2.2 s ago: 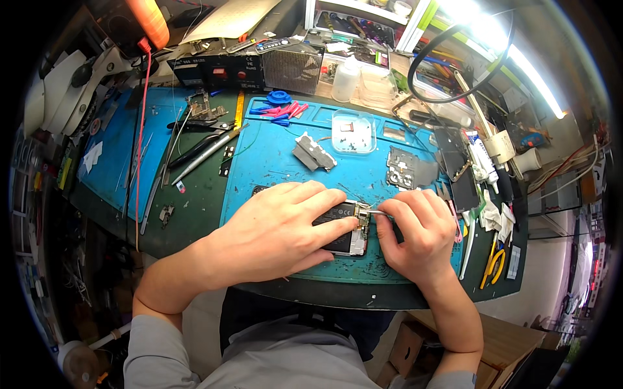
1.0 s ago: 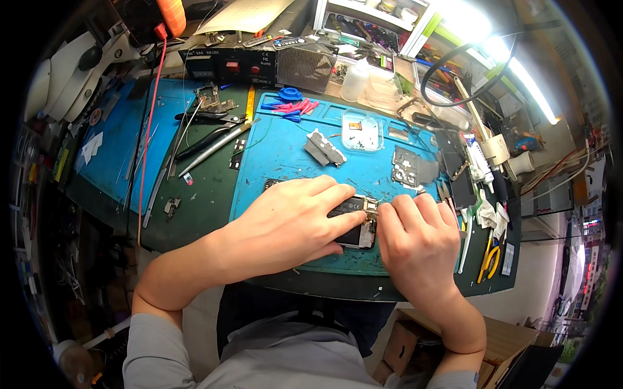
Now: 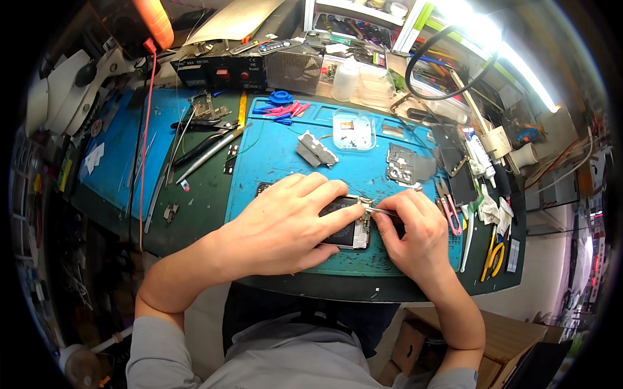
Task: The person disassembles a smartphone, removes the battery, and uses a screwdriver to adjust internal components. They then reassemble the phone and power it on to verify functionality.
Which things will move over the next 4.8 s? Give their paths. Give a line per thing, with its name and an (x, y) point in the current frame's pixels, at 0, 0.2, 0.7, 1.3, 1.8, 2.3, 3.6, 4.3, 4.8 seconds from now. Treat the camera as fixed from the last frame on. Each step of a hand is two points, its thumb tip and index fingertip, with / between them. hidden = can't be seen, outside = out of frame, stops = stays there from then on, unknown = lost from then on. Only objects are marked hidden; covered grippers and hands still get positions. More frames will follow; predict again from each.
metal tweezers with yellow label: (391, 213) (404, 207) (423, 203) (411, 249) (479, 236) (482, 242) (452, 219) hidden hidden
thin metal blade tool: hidden hidden hidden hidden hidden hidden (152, 155) (101, 209) (131, 250)
left hand: (328, 248)/(362, 212) (330, 246)/(365, 208) (323, 247)/(351, 208) (321, 249)/(359, 204) (317, 249)/(358, 218) outside (145, 158)/(142, 156) (107, 218)/(103, 218) (138, 254)/(125, 249)
right hand: (377, 215)/(385, 213) (392, 211)/(399, 209) (416, 204)/(422, 201) (414, 257)/(419, 236) (478, 242)/(483, 235) (480, 243)/(482, 233) (454, 232)/(453, 223) (450, 250)/(452, 237) (438, 251)/(438, 240)

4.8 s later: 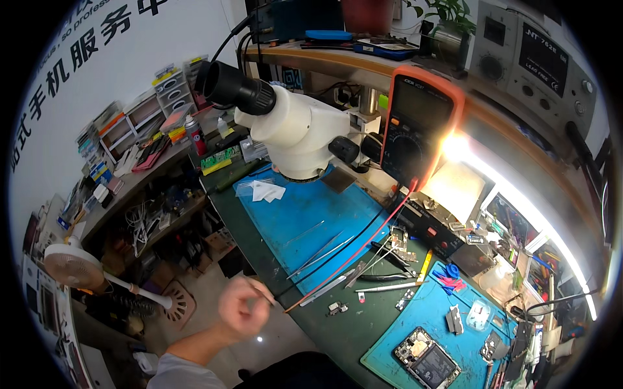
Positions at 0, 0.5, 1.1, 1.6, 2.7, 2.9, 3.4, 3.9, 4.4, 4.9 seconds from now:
thin metal blade tool: (263, 295) outside outside outside outside outside outside outside outside (302, 226)
left hand: (265, 301)/(261, 292) outside outside/(451, 365) outside/(445, 374) outside/(445, 375) unknown
right hand: outside outside outside/(470, 381) outside/(465, 383) (457, 387)/(460, 381) (457, 387)/(460, 381) (459, 387)/(461, 382) (463, 388)/(464, 385) outside/(479, 383) outside/(476, 376)

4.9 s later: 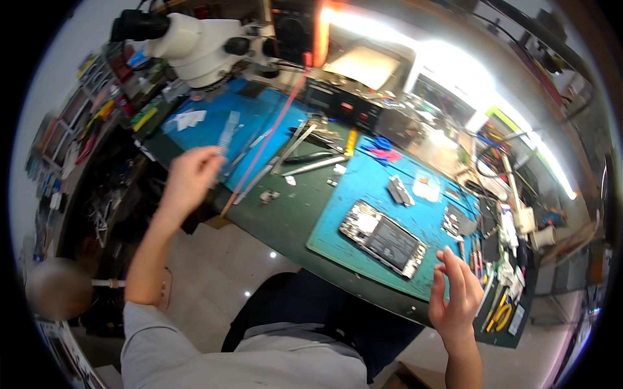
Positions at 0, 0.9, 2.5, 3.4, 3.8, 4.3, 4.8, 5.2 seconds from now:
opened smartphone with black battery: (383, 239) (383, 241) (375, 249) stops
metal tweezers with yellow label: hidden (476, 253) (442, 265) (436, 266) stops
left hand: (219, 162)/(218, 157) (400, 273)/(418, 243) (373, 278)/(408, 254) stops
right hand: (439, 275)/(445, 249) (464, 268)/(470, 256) (430, 266)/(441, 263) (425, 265)/(436, 263) (425, 265)/(436, 262) (425, 265)/(436, 263) (424, 265)/(435, 264) (421, 266)/(432, 266)

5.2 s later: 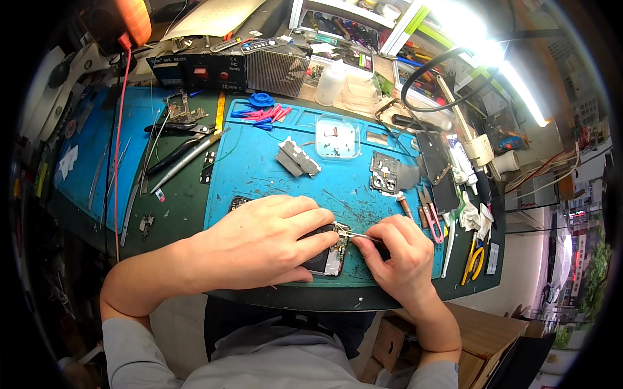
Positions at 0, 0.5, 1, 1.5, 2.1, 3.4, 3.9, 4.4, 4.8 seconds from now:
metal tweezers with yellow label: (376, 239) (376, 241) (374, 239) (381, 237) (369, 220) (406, 278) (393, 279) (368, 295) (359, 292)
left hand: (302, 278)/(333, 239) (302, 278)/(334, 239) (302, 276)/(336, 237) (302, 275)/(339, 231) (297, 275)/(335, 231) (338, 214)/(335, 207) (317, 209)/(316, 203) (295, 276)/(327, 235) (294, 280)/(333, 236)
right hand: (359, 240)/(372, 238) (357, 241)/(370, 237) (356, 239)/(369, 234) (359, 233)/(373, 228) (346, 223)/(353, 215) (387, 270)/(391, 237) (379, 273)/(381, 243) (352, 286)/(360, 267) (343, 285)/(355, 269)

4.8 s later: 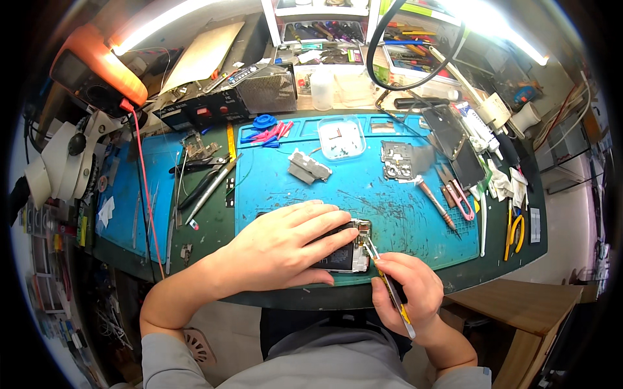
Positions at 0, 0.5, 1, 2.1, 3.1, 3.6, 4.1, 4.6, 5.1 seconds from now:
metal tweezers with yellow label: (389, 285) (392, 278) (395, 283) (367, 285) (370, 286) (367, 281) (386, 296) (379, 295) (380, 294)
left hand: (327, 282)/(355, 234) (327, 277)/(360, 233) (326, 277)/(359, 249) (325, 277)/(354, 251) (325, 273)/(350, 239) (325, 273)/(347, 240) (330, 279)/(356, 238) (326, 275)/(354, 247) unknown
right hand: (375, 280)/(381, 262) (377, 274)/(381, 257) (378, 277)/(382, 259) (351, 295)/(358, 265) (365, 288)/(366, 269) (357, 286)/(361, 266) (375, 296)/(379, 280) (374, 292)/(373, 278) (376, 290)/(374, 277)

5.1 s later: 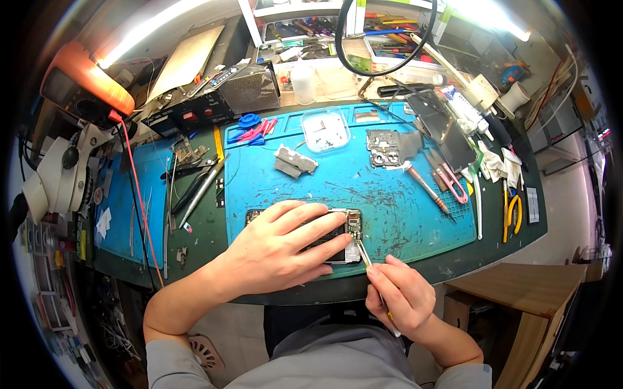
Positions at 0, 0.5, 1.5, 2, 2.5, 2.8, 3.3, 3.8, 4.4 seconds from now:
opened smartphone with black battery: (304, 236) (303, 236) (303, 236) (304, 236) (306, 234) (297, 237) (297, 212) (114, 251) (129, 252)
metal tweezers with yellow label: (377, 284) (372, 284) (370, 282) (390, 275) (414, 234) (392, 223) (425, 186) (373, 174) (365, 189)
small charging-port circuit board: (354, 226) (354, 226) (354, 225) (374, 219) (373, 233) (371, 217) (365, 184) (317, 188) (316, 208)
right hand: (373, 280)/(369, 267) (362, 285)/(364, 268) (358, 286)/(359, 271) (379, 284)/(388, 264) (393, 257)/(397, 234) (378, 243)/(380, 230) (388, 176)/(378, 172) (345, 172)/(332, 175) (337, 191)/(326, 195)

